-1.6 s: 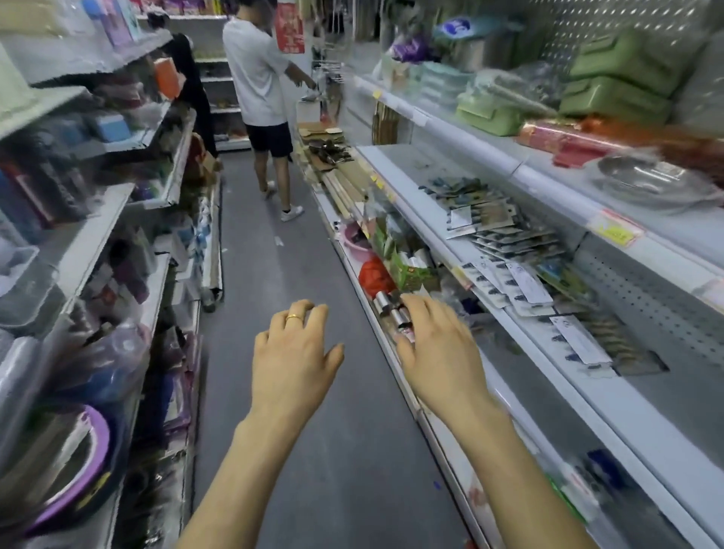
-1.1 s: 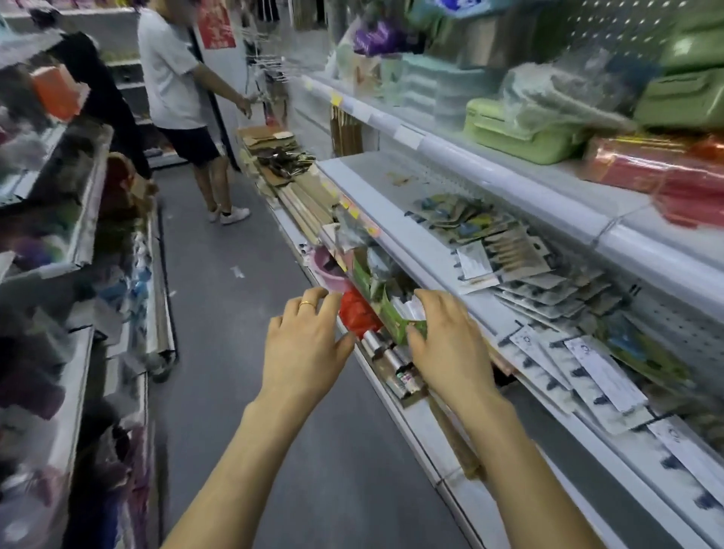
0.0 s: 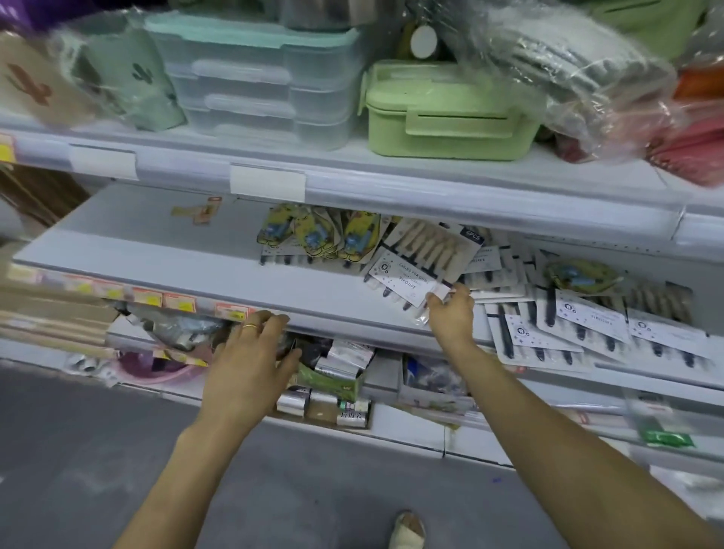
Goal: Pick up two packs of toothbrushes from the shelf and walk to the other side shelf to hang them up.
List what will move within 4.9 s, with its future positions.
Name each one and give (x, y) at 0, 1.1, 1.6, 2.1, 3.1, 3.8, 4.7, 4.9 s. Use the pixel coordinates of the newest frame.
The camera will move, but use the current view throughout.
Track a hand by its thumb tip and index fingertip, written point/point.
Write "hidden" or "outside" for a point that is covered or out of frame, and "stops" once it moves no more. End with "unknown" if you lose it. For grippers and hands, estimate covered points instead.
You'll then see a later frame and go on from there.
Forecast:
white six-pack of toothbrushes: (421, 264) (551, 357) (653, 396) (679, 417) (675, 370) outside outside outside
white six-pack of toothbrushes: hidden (467, 256) (467, 256) (470, 257) (500, 296) (654, 392) outside outside
left hand: (298, 349)/(282, 321) (382, 360)/(377, 333) (456, 297)/(433, 292) (452, 264)/(422, 263) (462, 310)/(449, 282) (630, 350)/(616, 344) outside outside
right hand: (430, 294)/(449, 287) (586, 377)/(596, 371) (701, 414)/(701, 401) outside outside outside outside unknown

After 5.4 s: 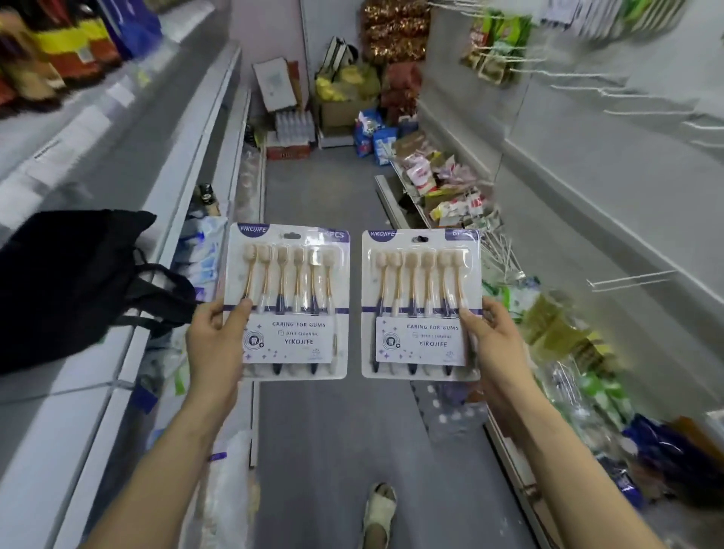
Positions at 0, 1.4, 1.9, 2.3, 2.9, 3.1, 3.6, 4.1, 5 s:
white six-pack of toothbrushes: (421, 304) (405, 98) (456, 67) (478, 33) outside outside outside outside outside
white six-pack of toothbrushes: (287, 301) (346, 88) (409, 58) (444, 30) outside (459, 1) outside (466, 0) outside
left hand: (246, 298)/(238, 299) (328, 79)/(326, 83) (396, 54)/(394, 55) (437, 26)/(437, 29) outside outside outside outside outside
right hand: (463, 311)/(464, 303) (422, 101)/(425, 100) (466, 74)/(472, 75) (488, 43)/(491, 41) outside outside outside outside outside

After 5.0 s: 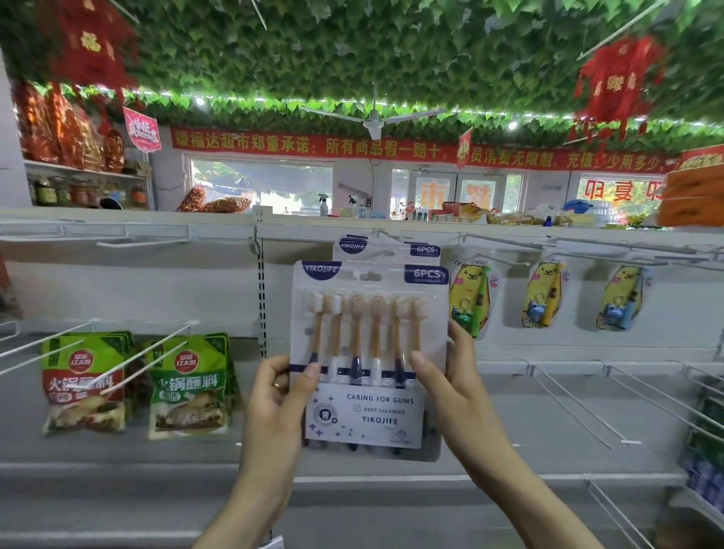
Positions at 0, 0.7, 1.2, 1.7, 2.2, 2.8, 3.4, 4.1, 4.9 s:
white six-pack of toothbrushes: (369, 360) (393, 324) (389, 304) (388, 303) (385, 306) hidden hidden hidden hidden
left hand: (315, 364)/(307, 360) (339, 322)/(339, 324) (347, 309)/(337, 321) (346, 308)/(332, 321) (343, 334)/(326, 326) outside outside unknown
right hand: (415, 348)/(433, 315) (430, 312)/(440, 297) (420, 306)/(439, 299) (418, 303)/(439, 299) (436, 335)/(461, 325) outside unknown

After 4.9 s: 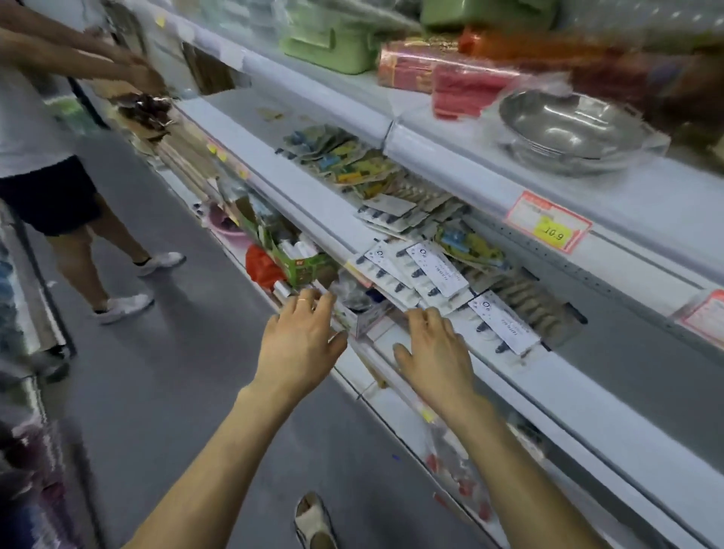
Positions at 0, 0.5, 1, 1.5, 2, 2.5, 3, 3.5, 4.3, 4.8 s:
white six-pack of toothbrushes: (520, 317) (520, 317) (520, 317) (513, 324) (519, 332) (551, 346) (496, 364) (626, 548) hidden hidden
white six-pack of toothbrushes: (442, 267) (442, 267) (441, 271) (441, 271) (436, 275) (420, 264) (390, 261) (476, 345) hidden hidden
left hand: (344, 333)/(330, 301) (409, 264)/(403, 244) (419, 263)/(403, 243) (426, 268)/(412, 245) (416, 266)/(411, 266) (406, 245)/(414, 252) (373, 252)/(380, 247) (450, 332)/(460, 315) unknown
right hand: (398, 343)/(409, 320) (488, 328)/(507, 318) (530, 328)/(552, 332) (516, 330)/(546, 340) (521, 339)/(532, 343) (577, 351)/(593, 351) (522, 383)/(521, 383) outside unknown

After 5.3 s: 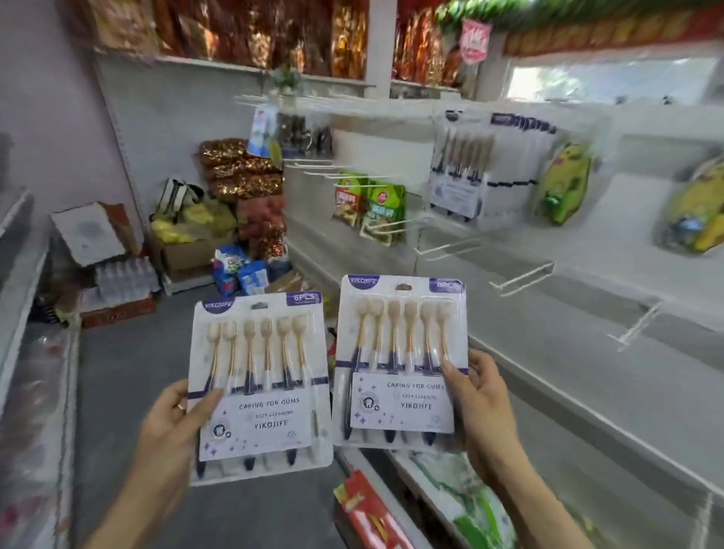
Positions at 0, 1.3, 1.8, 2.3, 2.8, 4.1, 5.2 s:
white six-pack of toothbrushes: (400, 362) (442, 174) (444, 173) (456, 173) (460, 167) hidden hidden
white six-pack of toothbrushes: (260, 387) (352, 166) (355, 163) (356, 155) (359, 159) (409, 151) (423, 151)
left hand: (227, 389)/(216, 379) (338, 168)/(339, 161) (342, 163)/(345, 156) (344, 156)/(347, 149) (349, 164)/(351, 155) (412, 166)/(413, 159) (423, 169)/(422, 161)
right hand: (447, 362)/(452, 354) (459, 170)/(466, 165) (458, 171)/(468, 167) (466, 176)/(478, 175) (476, 195)/(488, 192) (456, 168)/(476, 141) (472, 171)/(498, 146)

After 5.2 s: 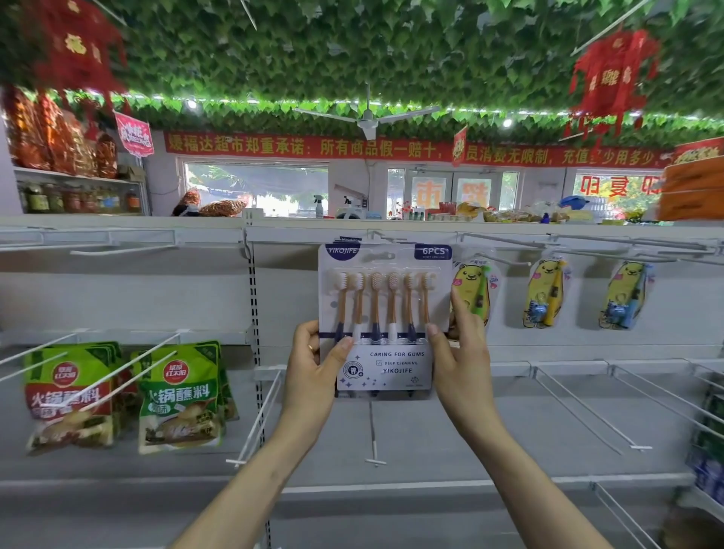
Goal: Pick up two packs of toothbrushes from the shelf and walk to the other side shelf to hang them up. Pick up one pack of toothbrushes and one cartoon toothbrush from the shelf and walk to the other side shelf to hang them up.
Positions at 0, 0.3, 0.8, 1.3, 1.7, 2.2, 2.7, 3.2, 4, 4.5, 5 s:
left hand: (347, 337)/(334, 323) (346, 336)/(333, 321) (347, 341)/(335, 326) (326, 380)/(307, 362) (499, 546)/(489, 508) outside unknown
right hand: (433, 324)/(453, 287) (430, 326)/(452, 291) (432, 329)/(454, 295) (449, 376)/(467, 348) (555, 547)/(566, 490) outside unknown

